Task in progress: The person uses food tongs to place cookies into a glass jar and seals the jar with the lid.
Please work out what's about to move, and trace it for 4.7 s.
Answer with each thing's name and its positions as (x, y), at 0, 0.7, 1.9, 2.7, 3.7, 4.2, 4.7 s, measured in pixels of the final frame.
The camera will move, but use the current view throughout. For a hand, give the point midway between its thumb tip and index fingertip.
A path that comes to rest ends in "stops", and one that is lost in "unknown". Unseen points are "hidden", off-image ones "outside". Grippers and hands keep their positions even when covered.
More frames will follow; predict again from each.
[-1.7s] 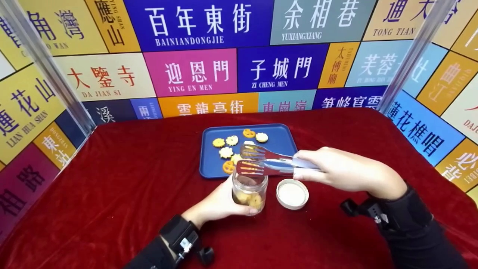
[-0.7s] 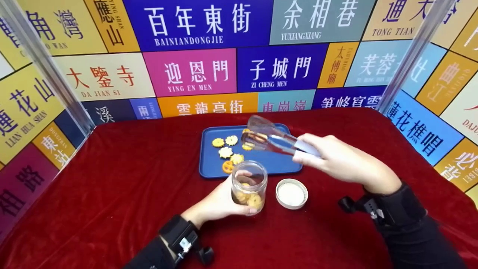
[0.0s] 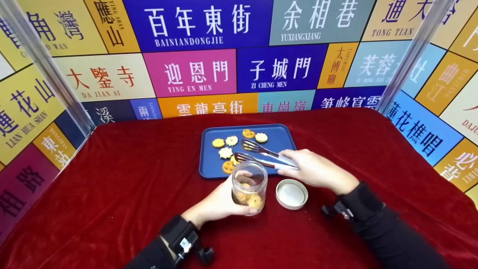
metal food tongs: (269, 158) (260, 159) (273, 157) (272, 159) (279, 157) (279, 157) (281, 154)
yellow flower-shaped cookie: (235, 159) (235, 159) (253, 155) (261, 152) (269, 152) (270, 152) (266, 149)
right hand: (283, 161) (272, 161) (286, 161) (286, 165) (292, 163) (291, 165) (294, 161)

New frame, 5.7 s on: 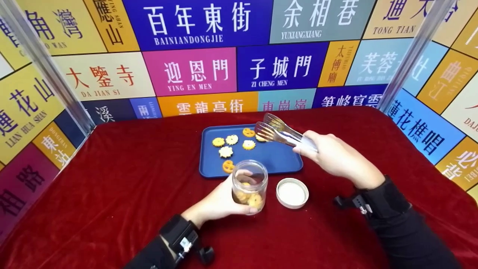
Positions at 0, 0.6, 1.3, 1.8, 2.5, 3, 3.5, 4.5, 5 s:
metal food tongs: (288, 136) (281, 141) (275, 164) (275, 164) (274, 159) (274, 149) (261, 162) (273, 160) (262, 163)
yellow flower-shaped cookie: (270, 129) (257, 133) (248, 164) (248, 164) hidden hidden hidden hidden hidden
right hand: (303, 146) (298, 151) (297, 172) (297, 171) (293, 165) (288, 156) (272, 164) (283, 160) (273, 165)

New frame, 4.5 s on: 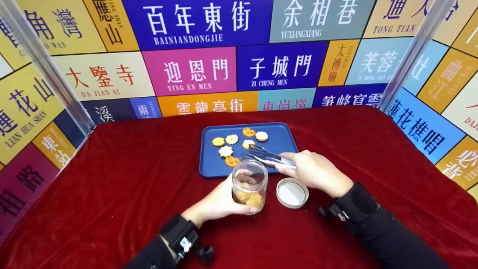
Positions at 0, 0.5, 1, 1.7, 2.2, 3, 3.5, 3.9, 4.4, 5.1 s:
metal food tongs: (273, 159) (262, 163) (269, 161) (265, 162) (286, 158) (279, 159) (282, 156) (287, 148) (290, 138) (291, 136)
orange pretzel-shaped cookie: (232, 161) (231, 160) (237, 158) (237, 158) (257, 157) (259, 155) (265, 152) (272, 145) (271, 135) (268, 132)
right hand: (283, 159) (273, 164) (281, 162) (279, 162) (300, 160) (290, 163) (297, 162) (303, 155) (306, 145) (308, 141)

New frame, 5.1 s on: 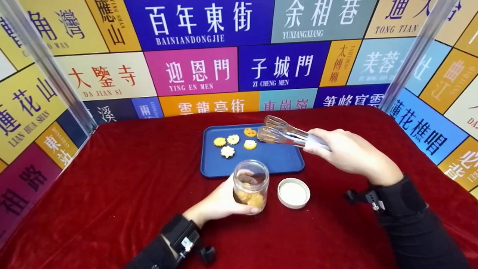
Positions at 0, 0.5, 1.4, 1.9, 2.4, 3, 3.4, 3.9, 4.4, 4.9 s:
metal food tongs: (293, 136) (291, 137) (282, 152) (282, 161) (284, 161) (283, 161) (283, 161) (283, 153) (295, 128) (288, 137)
orange pretzel-shaped cookie: (270, 132) (264, 134) (253, 151) (252, 160) (254, 161) (254, 161) (247, 196) stops
right hand: (309, 142) (308, 142) (299, 157) (300, 165) (301, 166) (301, 167) (300, 165) (300, 157) (311, 134) (302, 142)

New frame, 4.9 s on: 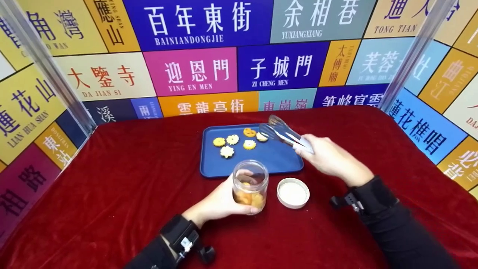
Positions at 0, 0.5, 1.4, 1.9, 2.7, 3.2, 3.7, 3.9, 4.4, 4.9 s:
metal food tongs: (288, 137) (285, 137) (278, 137) (284, 139) (298, 146) (291, 146) (285, 150) (284, 150) (285, 150) (289, 141)
pale round scalloped cookie: (262, 136) (262, 136) (263, 135) (266, 136) (267, 145) (267, 145) (266, 145) (266, 144) (267, 141) (270, 131)
right hand: (301, 142) (298, 146) (291, 146) (298, 148) (307, 152) (304, 153) (299, 158) (297, 158) (300, 156) (303, 146)

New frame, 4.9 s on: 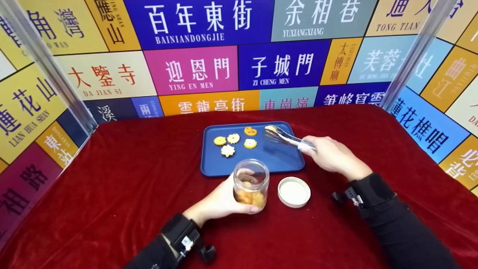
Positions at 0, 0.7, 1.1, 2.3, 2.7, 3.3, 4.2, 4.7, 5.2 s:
metal food tongs: (291, 140) (292, 130) (289, 131) (280, 159) (280, 159) (281, 159) (290, 134) (286, 138) (278, 141)
pale round scalloped cookie: (271, 130) (269, 118) (262, 120) (249, 155) (249, 155) (258, 181) stops
right hand: (304, 145) (309, 138) (308, 139) (303, 164) (303, 164) (303, 164) (305, 141) (300, 146) (294, 147)

